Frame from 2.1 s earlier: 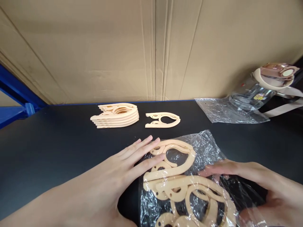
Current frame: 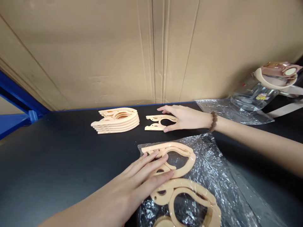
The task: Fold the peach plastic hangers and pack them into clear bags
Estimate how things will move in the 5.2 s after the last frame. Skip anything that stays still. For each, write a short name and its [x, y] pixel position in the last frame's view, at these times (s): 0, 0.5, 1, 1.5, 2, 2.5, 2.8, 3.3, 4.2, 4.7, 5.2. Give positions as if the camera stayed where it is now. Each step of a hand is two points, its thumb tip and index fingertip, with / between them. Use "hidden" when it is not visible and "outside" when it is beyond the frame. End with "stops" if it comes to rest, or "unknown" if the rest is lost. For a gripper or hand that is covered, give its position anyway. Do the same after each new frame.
clear plastic bag with peach hangers: [192, 182] [184, 181] [184, 180] [184, 185] [184, 185] [182, 186] [181, 185] [182, 184] [184, 186] [190, 186] [186, 194]
peach folding hanger: [181, 208] [172, 199] [172, 199] [172, 206] [172, 207] [171, 208] [170, 208] [171, 207] [171, 209] [182, 210] [186, 218]
peach folding hanger: [162, 122] [207, 116] [235, 164] [196, 170] [185, 172] [175, 172] [165, 172] [164, 171] [165, 170] [168, 168] [174, 170]
left hand: [156, 226]/[173, 173] outside/[166, 164] outside/[168, 161] outside/[170, 166] outside/[174, 172] outside/[173, 171] outside/[172, 172] [156, 192]/[163, 154] [153, 194]/[169, 163] outside/[198, 173] outside/[205, 185]
right hand: [163, 132]/[157, 110] [208, 124]/[199, 99] [244, 173]/[228, 138] [210, 185]/[198, 143] [210, 182]/[199, 135] [208, 171]/[197, 133] [194, 169]/[186, 134] [194, 172]/[186, 137] [203, 165]/[191, 139] [209, 147]/[202, 128] [186, 146]/[176, 125]

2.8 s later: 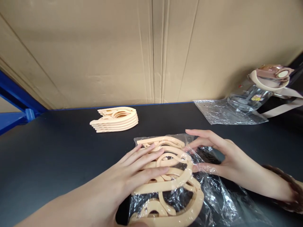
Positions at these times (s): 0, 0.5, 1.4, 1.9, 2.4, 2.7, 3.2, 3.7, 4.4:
clear plastic bag with peach hangers: [179, 180] [179, 179] [181, 181] [186, 181] [182, 186] [181, 188] [177, 181] [175, 179] [175, 182]
peach folding hanger: [168, 202] [169, 201] [168, 202] [178, 203] [182, 209] [182, 210] hidden hidden [178, 200]
peach folding hanger: [163, 169] [162, 167] [164, 167] [167, 166] [173, 167] [172, 168] [170, 164] [168, 163] [167, 161]
left hand: outside/[170, 169] [154, 188]/[162, 152] [152, 190]/[167, 160] outside/[195, 170] outside/[202, 181] [195, 223]/[201, 178] outside/[228, 224] outside/[209, 218] [201, 223]/[197, 186]
right hand: [192, 166]/[184, 133] [191, 169]/[184, 135] [200, 162]/[189, 137] [206, 146]/[200, 128] [184, 144]/[175, 124] [182, 153]/[168, 141] [175, 158]/[162, 142] [173, 152]/[160, 140] [175, 154]/[159, 135]

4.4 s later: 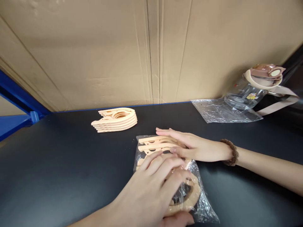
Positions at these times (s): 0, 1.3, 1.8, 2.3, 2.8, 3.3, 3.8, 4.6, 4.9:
clear plastic bag with peach hangers: [169, 175] [167, 118] [172, 112] stops
clear plastic bag: [223, 111] [221, 111] [224, 169] [179, 179] [174, 176] [178, 173] [177, 173] [181, 168] [181, 170]
peach folding hanger: [173, 192] hidden [163, 118] stops
left hand: [194, 211]/[190, 179] [174, 128]/[177, 114] [186, 153]/[195, 136] [153, 173]/[163, 151] [143, 158]/[148, 137] [147, 170]/[146, 135] [153, 175]/[145, 134] [152, 194]/[148, 137] [150, 189]/[148, 136]
right hand: [171, 151]/[156, 133] [202, 114]/[198, 107] [217, 188]/[203, 183] [194, 157]/[192, 162] [204, 157]/[202, 162] [200, 159]/[186, 145] [196, 180]/[174, 155] [197, 188]/[176, 149] [208, 134]/[202, 136]

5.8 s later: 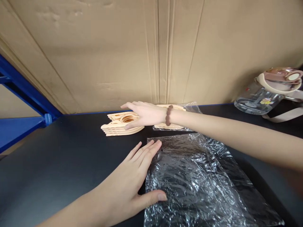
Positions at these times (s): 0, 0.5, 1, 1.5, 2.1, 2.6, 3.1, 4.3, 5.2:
peach folding hanger: [123, 119] [126, 114] [235, 139] [222, 156] [206, 157] [180, 155] [174, 155] [172, 160] [172, 160]
peach folding hanger: hidden hidden [127, 121] [127, 121] [127, 121] [127, 121] [127, 121] [125, 121] [191, 181]
left hand: [165, 194]/[163, 145] [164, 183]/[163, 145] [163, 179]/[164, 145] [164, 184]/[165, 146] [164, 185]/[164, 145] [163, 186]/[173, 159] [164, 174]/[161, 140] [121, 127]/[117, 107] [181, 198]/[180, 144]
right hand: [124, 128]/[121, 108] [128, 122]/[121, 100] [238, 147]/[218, 119] [226, 167]/[207, 142] [227, 165]/[214, 144] [204, 161]/[198, 142] [197, 158]/[192, 140] [224, 139]/[208, 130] [213, 212]/[198, 170]

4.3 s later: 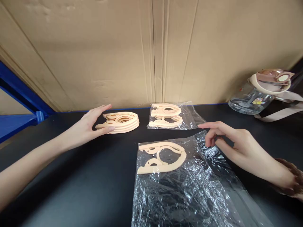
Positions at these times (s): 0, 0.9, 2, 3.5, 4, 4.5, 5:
peach folding hanger: [118, 119] [177, 178] [226, 174] [173, 200] [170, 201] [171, 204] [171, 204]
left hand: [114, 125]/[111, 105] [167, 195]/[166, 142] unknown
right hand: [214, 137]/[199, 129] [196, 208]/[184, 167] [244, 183]/[210, 144] [204, 192]/[186, 153] [203, 194]/[185, 158] [212, 168]/[195, 140] [210, 152]/[199, 134]

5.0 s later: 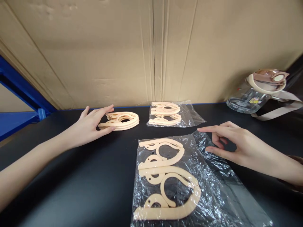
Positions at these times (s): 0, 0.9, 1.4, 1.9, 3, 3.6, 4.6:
peach folding hanger: [119, 119] [170, 155] [214, 132] [221, 157] [191, 150] [186, 150] [165, 152]
left hand: [116, 123]/[113, 107] [166, 175]/[158, 132] [155, 170]/[154, 129] [140, 170]/[151, 143] [140, 170]/[149, 141] [140, 170]/[150, 141] [149, 168]/[149, 133]
right hand: [206, 148]/[196, 130] [191, 181]/[177, 148] [215, 145]/[208, 114] [223, 152]/[216, 128] [201, 161]/[192, 130] [208, 158]/[203, 129] [188, 156]/[183, 137]

